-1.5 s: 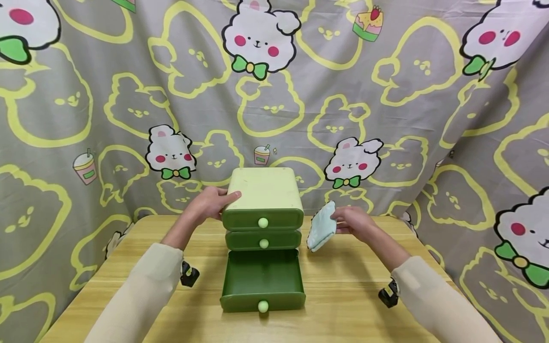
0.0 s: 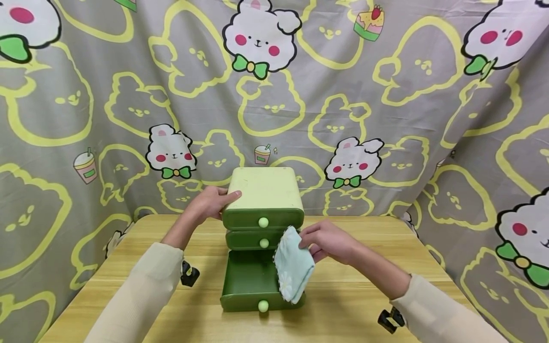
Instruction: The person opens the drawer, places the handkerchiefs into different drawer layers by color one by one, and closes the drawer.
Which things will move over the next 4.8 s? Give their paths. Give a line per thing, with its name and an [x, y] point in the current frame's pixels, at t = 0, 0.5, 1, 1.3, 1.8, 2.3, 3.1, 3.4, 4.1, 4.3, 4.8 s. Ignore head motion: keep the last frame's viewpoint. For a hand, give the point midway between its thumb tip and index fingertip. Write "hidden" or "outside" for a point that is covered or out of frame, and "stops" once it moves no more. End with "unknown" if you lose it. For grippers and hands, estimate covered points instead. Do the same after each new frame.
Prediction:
light blue folded handkerchief: [293, 265] [269, 275] [264, 279] [269, 282] [275, 278] [266, 273] [262, 272] stops
right hand: [297, 248] [276, 259] [274, 266] [281, 268] [288, 267] [281, 265] [278, 276] [278, 274] [279, 269] [280, 270] [285, 271]

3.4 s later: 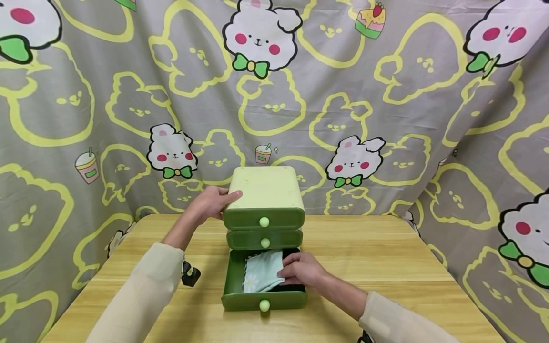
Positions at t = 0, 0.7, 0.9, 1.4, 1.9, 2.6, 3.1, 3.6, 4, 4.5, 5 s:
green drawer with round knob: [257, 298] [257, 298] [257, 298] [257, 298] [257, 298] [257, 298] [257, 298] [258, 297] [258, 290] [258, 278] [258, 269]
right hand: [279, 274] [280, 268] [281, 270] [286, 270] [281, 266] [262, 307] [263, 319] [261, 317] [263, 306] [263, 289] [263, 278]

